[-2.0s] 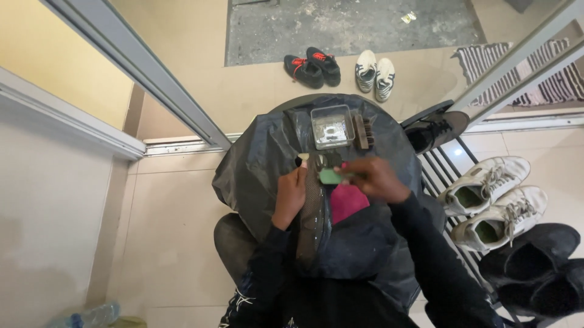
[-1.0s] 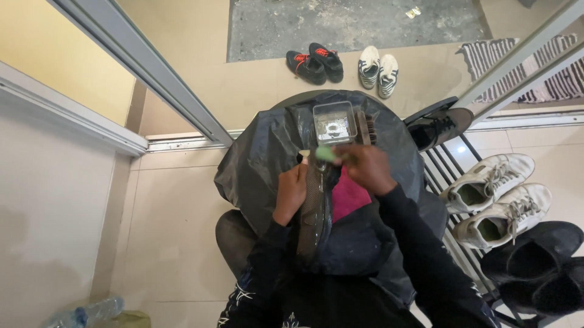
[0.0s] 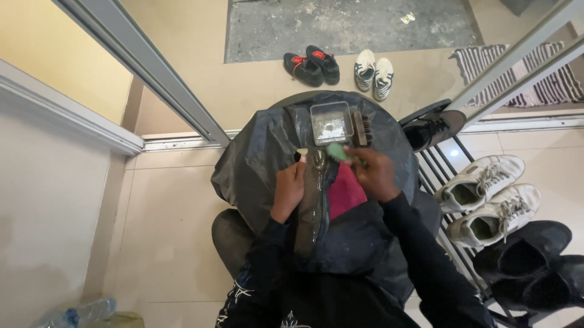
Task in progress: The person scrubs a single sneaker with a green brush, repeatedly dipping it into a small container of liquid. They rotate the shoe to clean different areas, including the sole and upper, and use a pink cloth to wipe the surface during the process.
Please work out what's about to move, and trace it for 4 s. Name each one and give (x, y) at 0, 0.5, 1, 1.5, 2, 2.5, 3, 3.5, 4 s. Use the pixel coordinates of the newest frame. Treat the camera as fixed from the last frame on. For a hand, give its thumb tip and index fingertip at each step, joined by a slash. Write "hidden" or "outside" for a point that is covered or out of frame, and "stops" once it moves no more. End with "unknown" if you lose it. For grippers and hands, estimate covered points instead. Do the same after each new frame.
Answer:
brown sneaker with black sole: (312, 204) (310, 205) (313, 205) (323, 209) (325, 197) (319, 206) (318, 227) (317, 224) (321, 233)
green scrub brush: (339, 153) (335, 179) (352, 141) (334, 125) (325, 135) (348, 139) (337, 207) (330, 223) (338, 222)
left hand: (300, 158)/(300, 183) (297, 159)/(298, 183) (306, 161)/(304, 186) (328, 198)/(301, 214) (316, 208)/(305, 210) (290, 196)/(299, 192) (301, 199)/(326, 186) (302, 194)/(326, 196) (313, 205)/(326, 184)
right hand: (352, 164)/(346, 154) (343, 183)/(339, 175) (358, 150)/(356, 140) (345, 123)/(345, 126) (334, 134)/(332, 130) (355, 147)/(365, 145) (347, 217)/(344, 204) (338, 231)/(344, 220) (349, 231)/(348, 220)

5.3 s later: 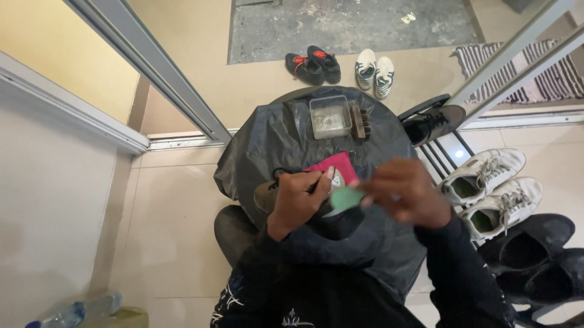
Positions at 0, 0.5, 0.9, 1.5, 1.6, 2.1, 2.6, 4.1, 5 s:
brown sneaker with black sole: (321, 206) (323, 195) (319, 193) (317, 197) (318, 198) (322, 196) (323, 204) (323, 201) (319, 198)
green scrub brush: (349, 198) (335, 234) (359, 200) (360, 200) (352, 211) (341, 220) (347, 204) (331, 230) (343, 221)
left hand: (330, 171)/(316, 195) (318, 160)/(313, 191) (312, 156)/(306, 188) (309, 163)/(294, 190) (309, 163)/(293, 191) (322, 173)/(318, 188) (323, 170)/(319, 198) (319, 175)/(317, 204) (320, 178)/(310, 202)
right hand: (392, 219)/(360, 194) (347, 243)/(341, 225) (407, 229)/(373, 203) (374, 201)/(370, 191) (368, 217)/(365, 210) (351, 226)/(347, 209) (350, 212)/(351, 201) (338, 228)/(338, 223) (348, 228)/(346, 216)

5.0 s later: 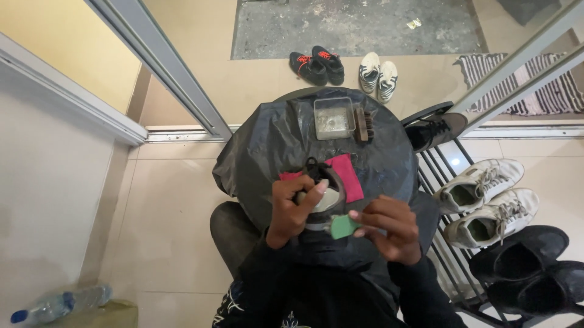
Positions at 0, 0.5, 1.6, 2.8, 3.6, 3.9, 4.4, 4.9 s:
brown sneaker with black sole: (321, 202) (321, 205) (314, 218) (318, 209) (323, 209) (328, 211) (325, 211) (322, 211)
green scrub brush: (345, 226) (346, 227) (325, 126) (347, 204) (347, 205) (351, 206) (345, 215) (349, 197)
left hand: (324, 182)/(312, 205) (319, 185)/(307, 209) (316, 198)/(306, 222) (316, 205)/(297, 224) (310, 213)/(294, 229) (312, 217)/(296, 230) (316, 212)/(300, 228) (319, 212)/(303, 232)
right hand: (350, 233)/(349, 221) (352, 234)/(349, 221) (334, 121)/(330, 120) (356, 219)/(351, 201) (359, 217)/(353, 200) (360, 219)/(355, 201) (352, 227)/(352, 204) (357, 208)/(354, 192)

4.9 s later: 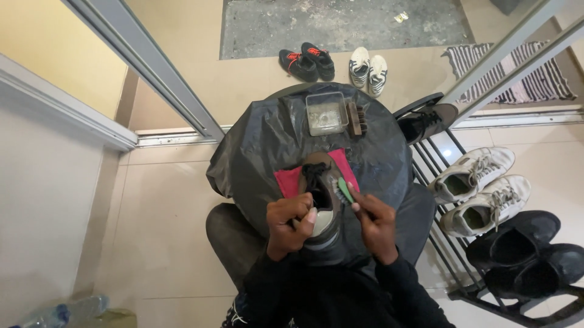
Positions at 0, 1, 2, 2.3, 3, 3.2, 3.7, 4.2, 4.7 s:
brown sneaker with black sole: (319, 206) (317, 200) (325, 206) (322, 210) (318, 182) (317, 189) (314, 189) (314, 189) (324, 181)
green scrub brush: (346, 191) (339, 228) (348, 216) (343, 227) (341, 184) (334, 190) (318, 206) (322, 209) (358, 188)
left hand: (316, 206)/(301, 228) (300, 199)/(282, 218) (293, 207)/(285, 228) (285, 211)/(281, 228) (283, 168)/(285, 183) (279, 180)/(281, 189) (298, 207)/(288, 204) (302, 200)/(291, 214) (304, 184)/(291, 200)
right hand: (354, 201)/(350, 186) (351, 239)/(344, 219) (363, 225)/(353, 214) (359, 235)/(347, 222) (350, 197)/(348, 179) (343, 201)/(340, 184) (327, 218)/(324, 201) (331, 221)/(326, 205) (364, 203)/(366, 183)

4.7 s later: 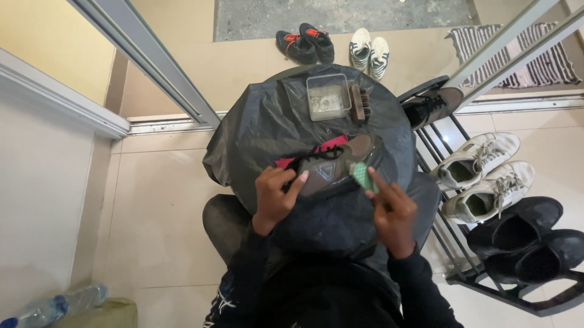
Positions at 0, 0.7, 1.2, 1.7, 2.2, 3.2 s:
green scrub brush: (362, 177) (364, 165) (336, 191) (316, 210) (309, 205) (315, 201)
left hand: (305, 174)/(292, 190) (298, 159)/(293, 184) (302, 164)/(293, 178) (300, 160)/(292, 178) (304, 167)/(296, 184) (293, 163)/(304, 163)
right hand: (368, 192)/(371, 172) (369, 182)/(369, 163) (344, 206)/(339, 192) (328, 222)/(320, 210) (318, 223)/(313, 209) (324, 218)/(318, 202)

